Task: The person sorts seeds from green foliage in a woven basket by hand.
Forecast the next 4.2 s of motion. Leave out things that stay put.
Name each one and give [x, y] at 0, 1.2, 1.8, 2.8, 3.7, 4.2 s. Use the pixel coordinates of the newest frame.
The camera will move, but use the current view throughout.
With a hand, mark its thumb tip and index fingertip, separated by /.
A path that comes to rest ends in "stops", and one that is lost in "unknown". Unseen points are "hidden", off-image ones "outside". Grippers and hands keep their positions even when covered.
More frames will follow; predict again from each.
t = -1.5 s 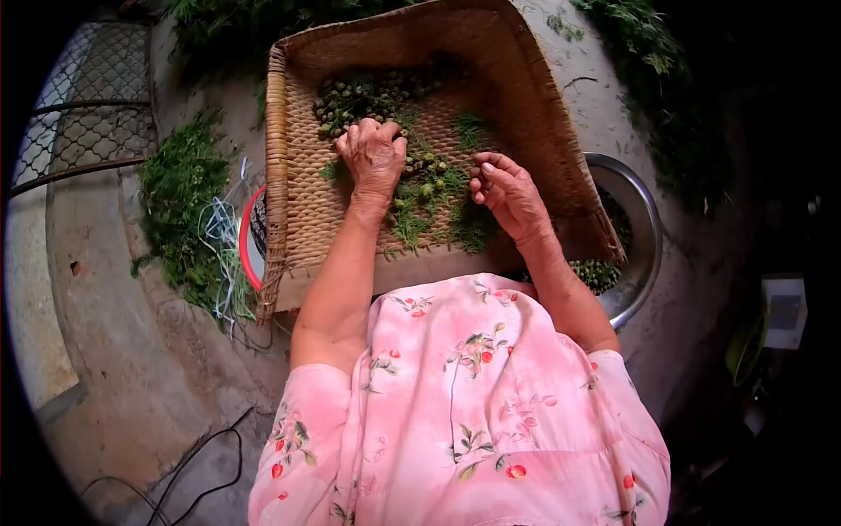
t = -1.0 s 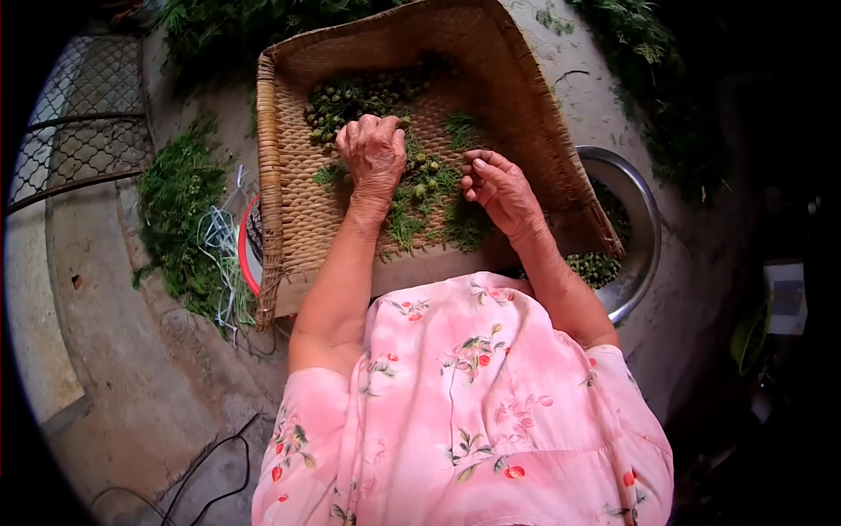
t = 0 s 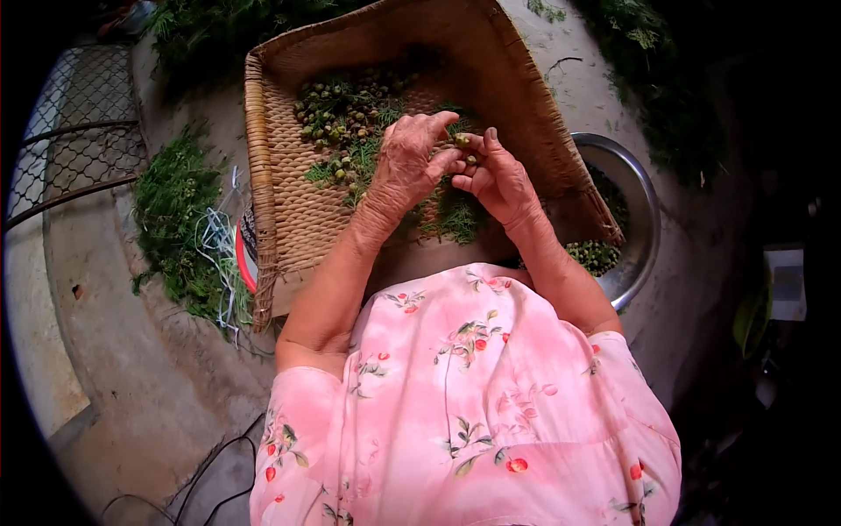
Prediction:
handful of green seeds: [469, 158] [473, 170] [478, 172] [475, 175] [474, 176] hidden
left hand: [448, 150]/[451, 122] [436, 158]/[428, 148] [432, 163]/[424, 150] [382, 163]/[381, 155] [359, 147]/[362, 139] [393, 154]/[389, 149]
right hand: [489, 129]/[457, 139] [478, 138]/[458, 149] stops

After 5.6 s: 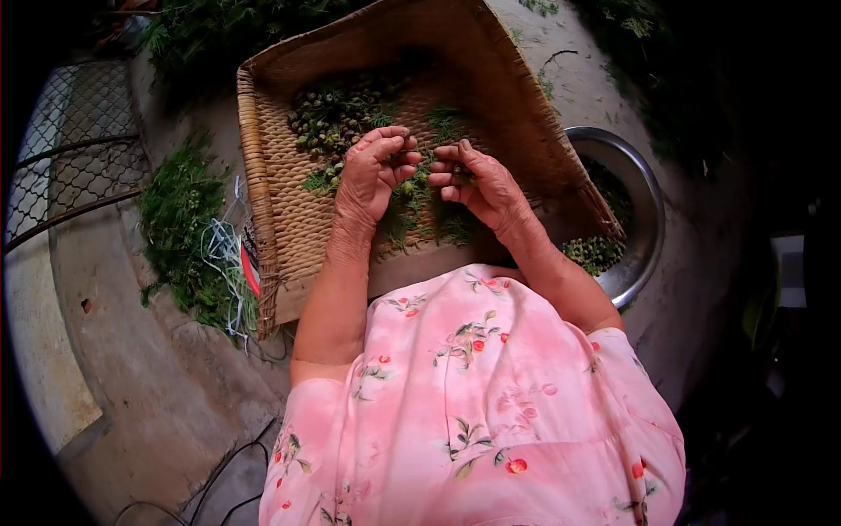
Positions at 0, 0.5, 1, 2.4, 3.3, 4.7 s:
left hand: [398, 138]/[405, 133] [401, 124]/[435, 124] [411, 163]/[411, 152] [379, 146]/[380, 137] [393, 154]/[393, 147] [413, 190]/[406, 178]

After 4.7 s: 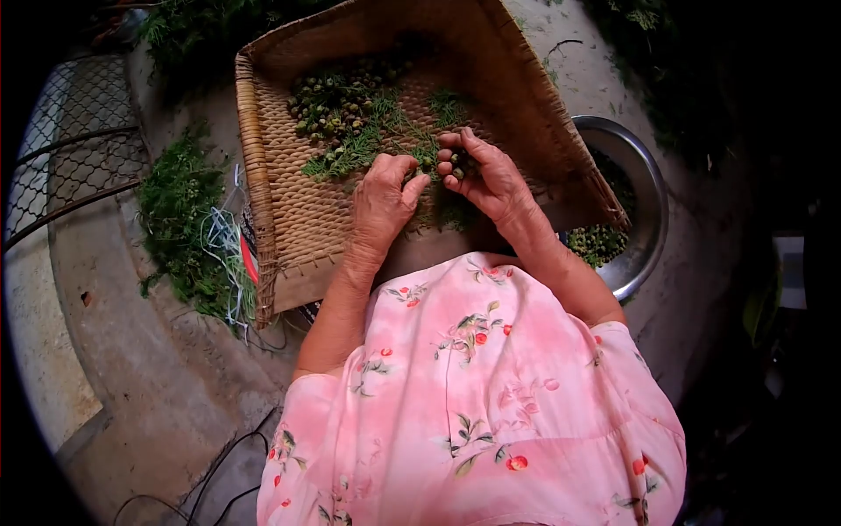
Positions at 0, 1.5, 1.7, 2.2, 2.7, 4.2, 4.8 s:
woven wicker basket: [407, 139] [407, 139] [407, 139] [403, 133] [399, 139] [385, 120] [380, 121]
pile of seeds and green sprigs: [355, 121] [355, 121] [355, 121] [355, 121] [355, 121] [350, 120] [351, 138]
handful of green seeds: [460, 163] [499, 165] [610, 164] hidden hidden hidden hidden
left hand: [415, 175]/[408, 163] [409, 146]/[404, 133] [309, 141]/[297, 132] [261, 168]/[240, 136] [257, 159]/[241, 122] [267, 174]/[263, 144] [265, 174]/[265, 153]
right hand: [468, 129]/[444, 141] [500, 134]/[489, 140] [618, 135]/[608, 129] [657, 221]/[662, 216] [512, 167]/[507, 150] [370, 71]/[389, 51] [301, 114]/[302, 83]

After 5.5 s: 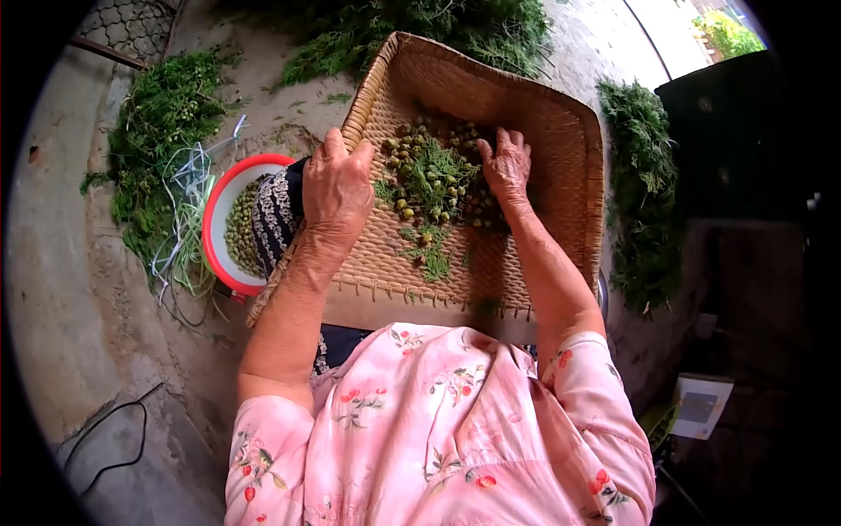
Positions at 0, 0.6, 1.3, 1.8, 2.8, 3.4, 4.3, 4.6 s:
woven wicker basket: [467, 187] [470, 186] [474, 185] [476, 185] [480, 187] [482, 189] [482, 196] [480, 209]
pile of seeds and green sprigs: [436, 178] [443, 186] [424, 170] [428, 188] [436, 200] [443, 207] stops
left hand: [345, 172]/[363, 145] [349, 172]/[363, 148] [354, 166]/[360, 153] [353, 167]/[361, 149] [355, 164]/[362, 152] [355, 163]/[365, 148] [361, 161]/[369, 150] [377, 163]/[383, 144]
right hand: [480, 141]/[496, 133] [424, 134]/[432, 122] [405, 199]/[433, 152] [399, 133]/[415, 94] [404, 128]/[412, 101] [485, 148]/[498, 143] [461, 242]/[474, 199] [487, 240]/[505, 209]

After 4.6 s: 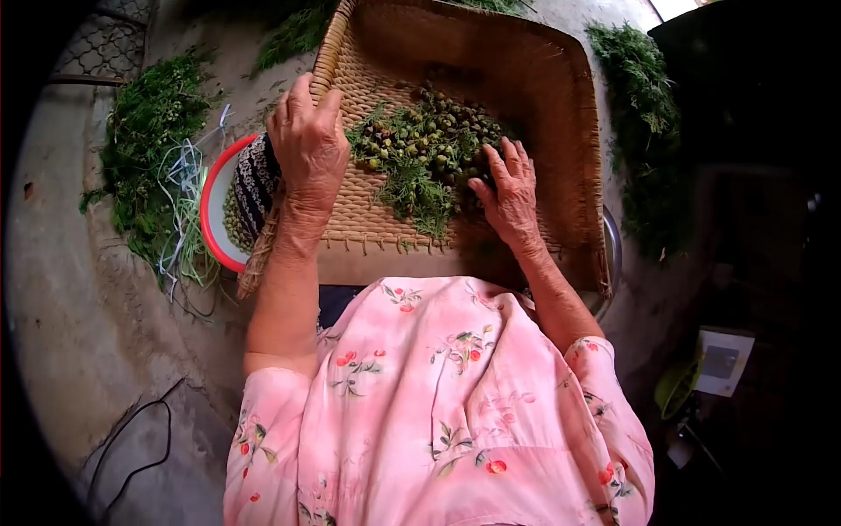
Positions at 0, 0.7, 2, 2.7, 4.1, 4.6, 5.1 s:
pile of seeds and green sprigs: [423, 151] [432, 133] [445, 132] stops
left hand: [336, 113]/[340, 94] [410, 145]/[414, 122] [419, 155]/[428, 140] [377, 178]/[378, 170] [412, 185]/[406, 175] [385, 155]/[386, 152] [379, 151]/[384, 147]
right hand: [472, 180]/[486, 145] [456, 142]/[464, 113] [484, 184]/[483, 164] [484, 195]/[485, 188] [485, 172]/[478, 167] [422, 171]/[418, 159] [418, 159]/[415, 146]

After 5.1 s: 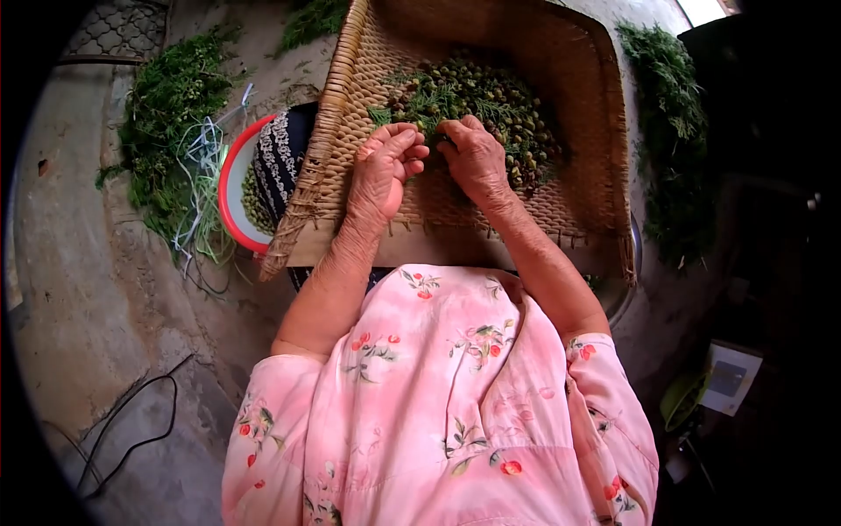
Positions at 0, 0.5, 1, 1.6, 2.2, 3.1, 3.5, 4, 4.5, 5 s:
handful of brown seeds: hidden hidden [433, 170] [455, 191] stops
left hand: [407, 133]/[412, 129] [424, 135]/[433, 137] [427, 137]/[444, 144] [466, 163]/[478, 167] [465, 160]/[478, 172] stops
right hand: [445, 145]/[444, 131] [496, 142]/[491, 128] [491, 145]/[486, 135] [537, 182]/[544, 171] [528, 181]/[533, 172] [527, 179]/[532, 171] [531, 182]/[536, 171] [511, 184]/[518, 171] [521, 182]/[524, 169] [533, 172]/[533, 161]

